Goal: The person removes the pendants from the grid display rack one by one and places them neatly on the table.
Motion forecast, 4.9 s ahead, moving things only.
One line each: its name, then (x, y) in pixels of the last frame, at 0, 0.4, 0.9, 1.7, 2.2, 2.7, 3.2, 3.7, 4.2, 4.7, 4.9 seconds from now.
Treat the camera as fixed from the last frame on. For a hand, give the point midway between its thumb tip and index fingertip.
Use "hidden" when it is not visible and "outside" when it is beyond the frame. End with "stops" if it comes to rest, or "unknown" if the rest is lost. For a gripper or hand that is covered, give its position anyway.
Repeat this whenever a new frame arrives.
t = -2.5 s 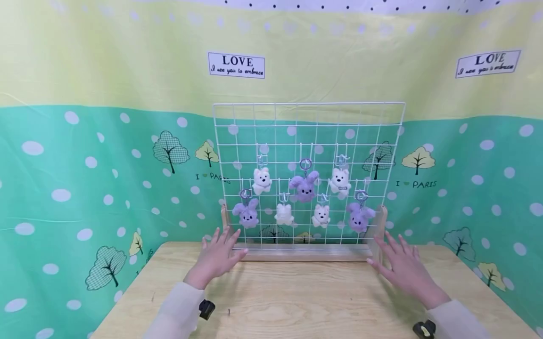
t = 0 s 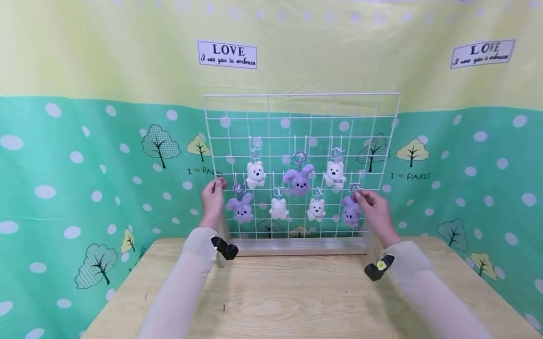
purple plush bunny pendant: (352, 212) (352, 212) (357, 217) (351, 236) (321, 260) (298, 280) (281, 291) (279, 287) (281, 284) stops
right hand: (355, 194) (357, 194) (360, 192) (352, 209) (320, 235) (292, 258) (273, 267) (271, 258) (275, 255) stops

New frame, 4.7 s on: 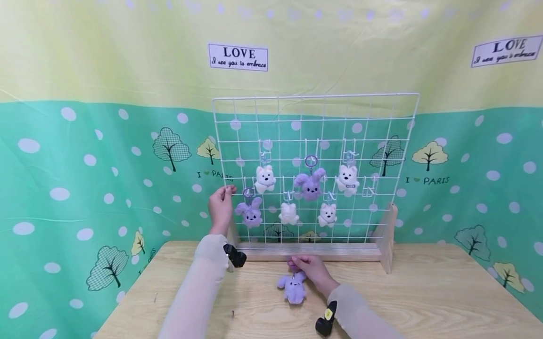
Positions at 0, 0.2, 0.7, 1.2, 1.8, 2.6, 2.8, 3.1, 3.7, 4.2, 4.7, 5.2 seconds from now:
white plush bear pendant: (347, 180) (347, 180) (347, 180) (347, 180) (347, 180) (347, 180) (347, 180) (346, 179) (344, 178) (344, 178) (348, 182) (350, 195)
right hand: (288, 262) (288, 263) (292, 259) (313, 240) (345, 205) (356, 163) (356, 162) (354, 160) (345, 160) (347, 158) (353, 160) (353, 174)

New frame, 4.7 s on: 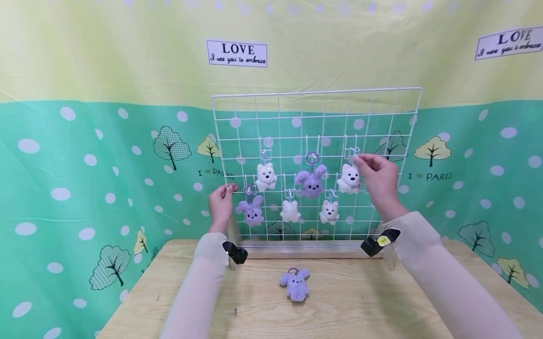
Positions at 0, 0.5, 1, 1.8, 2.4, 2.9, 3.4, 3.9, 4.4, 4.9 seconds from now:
white plush bear pendant: (350, 179) (352, 192) (351, 232) (333, 285) (326, 299) (323, 293) stops
right hand: (355, 157) (355, 171) (352, 214) (336, 270) (325, 283) (321, 273) (323, 275) (321, 276) (330, 244) (341, 211)

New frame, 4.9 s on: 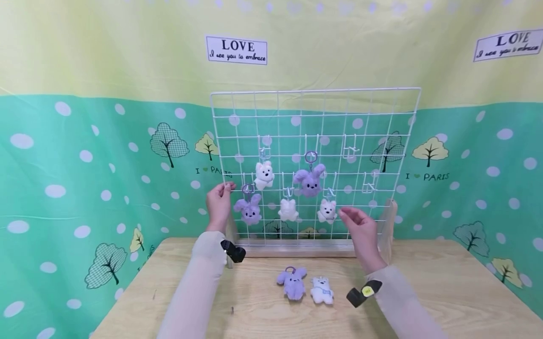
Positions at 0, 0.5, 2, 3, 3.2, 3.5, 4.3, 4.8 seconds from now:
white plush bear pendant: (327, 210) (325, 211) (334, 218) (347, 261) (348, 276) (349, 295) (346, 293) (345, 291)
right hand: (339, 211) (331, 195) (337, 201) (351, 247) (351, 260) (351, 278) (346, 273) (343, 272)

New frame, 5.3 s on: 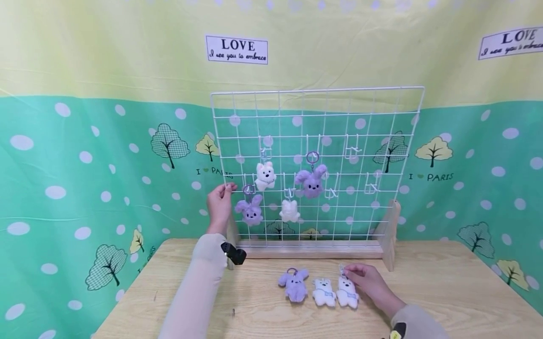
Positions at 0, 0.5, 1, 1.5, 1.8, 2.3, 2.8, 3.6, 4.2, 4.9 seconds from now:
purple plush bunny pendant: (311, 183) (311, 183) (311, 183) (311, 183) (311, 183) (311, 183) (309, 183) (308, 185) (319, 190) (340, 232)
right hand: (343, 275) (342, 276) (341, 248) (341, 208) (328, 187) (321, 164) (315, 161) (313, 161) (323, 161) (347, 204)

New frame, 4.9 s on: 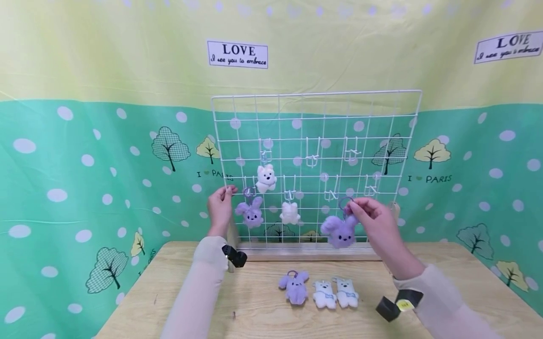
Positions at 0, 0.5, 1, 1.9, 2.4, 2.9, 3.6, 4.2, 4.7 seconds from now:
purple plush bunny pendant: (340, 234) (358, 263) (371, 286) (384, 304) (378, 299) stops
right hand: (347, 205) (366, 238) (379, 264) (385, 279) (372, 269) (368, 268) (367, 276) (370, 270) (341, 250)

